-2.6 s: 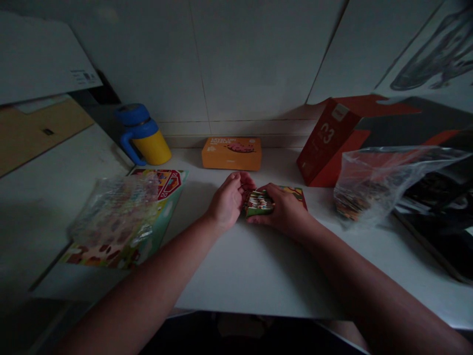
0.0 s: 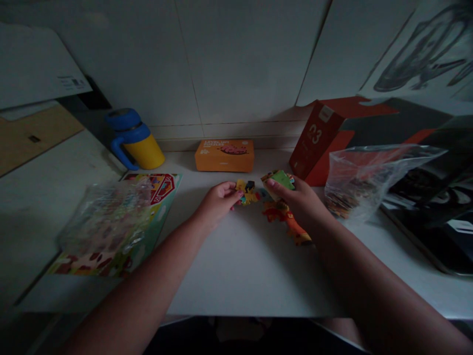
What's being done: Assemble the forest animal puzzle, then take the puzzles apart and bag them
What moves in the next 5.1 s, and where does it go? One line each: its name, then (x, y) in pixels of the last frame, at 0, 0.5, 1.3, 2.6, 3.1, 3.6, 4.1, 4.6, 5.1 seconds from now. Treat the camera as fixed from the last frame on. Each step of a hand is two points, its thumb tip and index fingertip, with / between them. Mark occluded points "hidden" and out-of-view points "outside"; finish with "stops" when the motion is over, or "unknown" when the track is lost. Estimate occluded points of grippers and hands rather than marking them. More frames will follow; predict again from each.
stack of puzzle pieces: hidden (276, 187) (279, 184) (253, 206) (275, 183) (273, 201) (270, 197) (266, 200) (265, 200)
grey-blue puzzle piece: (263, 195) hidden hidden hidden hidden (251, 196) (245, 197) (240, 201) (239, 201)
dark green and orange puzzle piece: (288, 194) (288, 194) (288, 194) (288, 194) (274, 201) (260, 208) (253, 210) (251, 214) (251, 214)
red and yellow puzzle piece: (273, 213) (273, 213) (273, 213) (273, 213) (273, 213) (245, 217) (236, 218) (231, 227) (231, 227)
orange animal face puzzle piece: (290, 215) (290, 215) (290, 215) (290, 215) (290, 215) (263, 223) (254, 225) (254, 232) (254, 232)
yellow and orange corner puzzle piece: (301, 235) (301, 235) (301, 235) (301, 235) (301, 235) (264, 241) (252, 241) (256, 250) (256, 250)
left hand: (245, 192)/(244, 190) (248, 195)/(246, 189) (244, 192)/(242, 193) (238, 198)/(250, 193) (241, 190)/(246, 193) (252, 230)/(249, 205) (246, 230)/(245, 190) (243, 233)/(242, 192) (239, 211)/(241, 193)

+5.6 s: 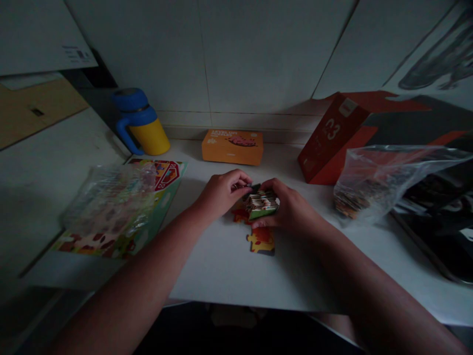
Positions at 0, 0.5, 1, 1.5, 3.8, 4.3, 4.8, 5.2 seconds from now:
stack of puzzle pieces: (262, 204) (267, 196) (284, 179) (286, 180) (244, 181) stops
dark green and orange puzzle piece: (259, 204) (260, 202) (260, 200) (260, 191) hidden hidden hidden hidden
left hand: (250, 190)/(250, 184) (253, 187)/(258, 185) (263, 216)/(259, 192) (253, 195)/(258, 179) (254, 195)/(248, 175) (251, 197)/(244, 175) (248, 198)/(241, 175) (247, 197)/(244, 177)
right hand: (253, 226)/(260, 193) (255, 211)/(268, 190) (272, 181)/(281, 182) (273, 182)/(282, 181) unknown

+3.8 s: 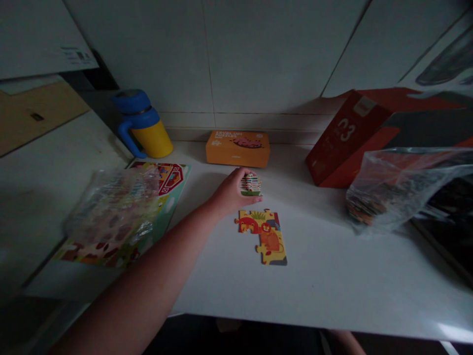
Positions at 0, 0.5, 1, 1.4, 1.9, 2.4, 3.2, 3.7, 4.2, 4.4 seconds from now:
stack of puzzle pieces: (251, 184) (249, 184) (249, 185) (252, 185) (270, 179) (263, 192) (262, 195) (263, 195) (283, 173) (282, 174)
red and yellow puzzle piece: (247, 223) (247, 223) (247, 223) (247, 223) (247, 223) (247, 220) (251, 185) hidden hidden hidden
left hand: (262, 200)/(255, 178) (258, 201)/(250, 178) (255, 203)/(248, 178) (254, 202)/(251, 180) (252, 219)/(245, 193) (249, 231)/(251, 207) (245, 188)/(252, 183) (247, 185)/(254, 180) (266, 242)/(260, 215) (266, 240)/(260, 214)

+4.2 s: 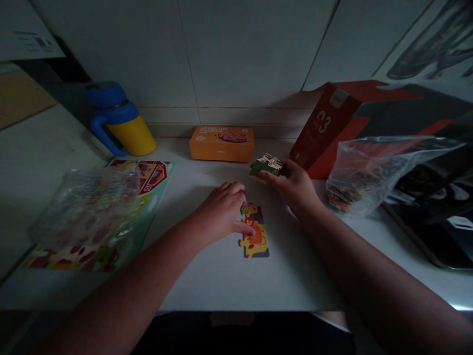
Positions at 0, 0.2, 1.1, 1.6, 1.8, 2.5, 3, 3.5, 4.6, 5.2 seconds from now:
stack of puzzle pieces: (266, 167) (265, 167) (242, 198) (244, 195) (257, 176) (263, 170) (243, 199) (243, 196) (245, 196) (246, 193)
orange animal face puzzle piece: (253, 216) (253, 211) (234, 184) hidden hidden hidden hidden hidden hidden hidden
yellow and orange corner puzzle piece: (255, 244) (255, 244) (255, 244) (255, 244) (255, 244) (243, 219) (231, 180) (237, 179) hidden hidden
left hand: (251, 235)/(245, 209) (251, 233)/(245, 208) (228, 181)/(236, 170) (232, 176)/(237, 174) (245, 193)/(237, 192) (238, 228)/(244, 215) (224, 183)/(228, 180) (230, 181)/(236, 163) (243, 178)/(245, 174) (243, 172)/(250, 175)
right hand: (261, 173)/(268, 165) (259, 176)/(267, 165) (244, 217)/(243, 187) (241, 213)/(242, 183) (249, 189)/(260, 170) (257, 179)/(265, 164) (245, 219)/(243, 186) (242, 217)/(244, 179) (234, 219)/(243, 176) (237, 212)/(244, 186)

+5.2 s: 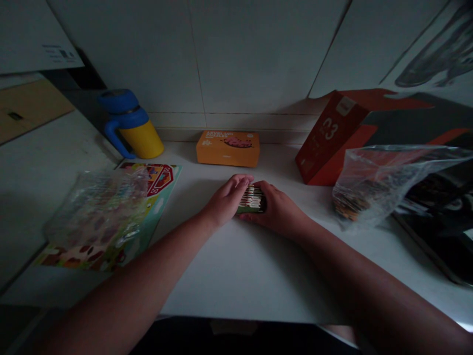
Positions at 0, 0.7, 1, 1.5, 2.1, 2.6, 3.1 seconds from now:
stack of puzzle pieces: (251, 198) (251, 200) (251, 200) (252, 200) (251, 202) (239, 264) (240, 217)
clear plastic bag: (99, 207) (99, 207) (99, 207) (99, 207) (94, 214) (204, 223) (197, 219)
left hand: (248, 177)/(255, 180) (263, 218)/(254, 186) (261, 221)/(254, 191) (243, 226)/(238, 180) (76, 239)/(88, 233) (190, 227)/(195, 223) (218, 242)/(220, 225)
right hand: (242, 217)/(249, 191) (246, 221)/(250, 190) (250, 217)/(251, 194) (246, 219)/(249, 194) (245, 218)/(250, 193) (241, 301)/(229, 239) (234, 241)/(236, 202)

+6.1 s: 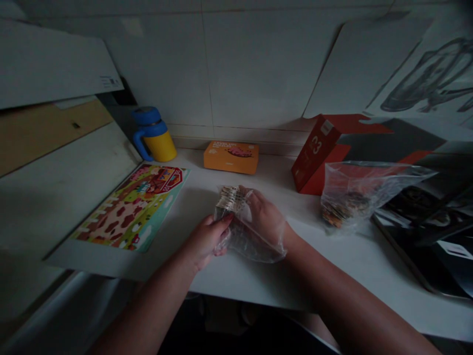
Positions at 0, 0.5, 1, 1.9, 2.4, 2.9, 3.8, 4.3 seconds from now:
stack of puzzle pieces: (231, 200) (210, 195) (215, 195) (272, 178) (294, 201) (294, 211) stops
clear plastic bag: (248, 224) (230, 211) (227, 203) (274, 196) (305, 223) (310, 232) stops
left hand: (238, 213)/(229, 223) (222, 204)/(216, 216) (223, 213)/(222, 221) (236, 223)/(233, 219) (239, 226)/(229, 222) (239, 233)/(236, 232) (155, 207)/(155, 200) unknown
right hand: (236, 214)/(237, 188) (245, 211)/(236, 195) (232, 231)/(248, 174) (270, 191)/(276, 198) (310, 211)/(318, 201) (356, 215)/(375, 193) (302, 214)/(296, 215) (218, 243)/(215, 232)

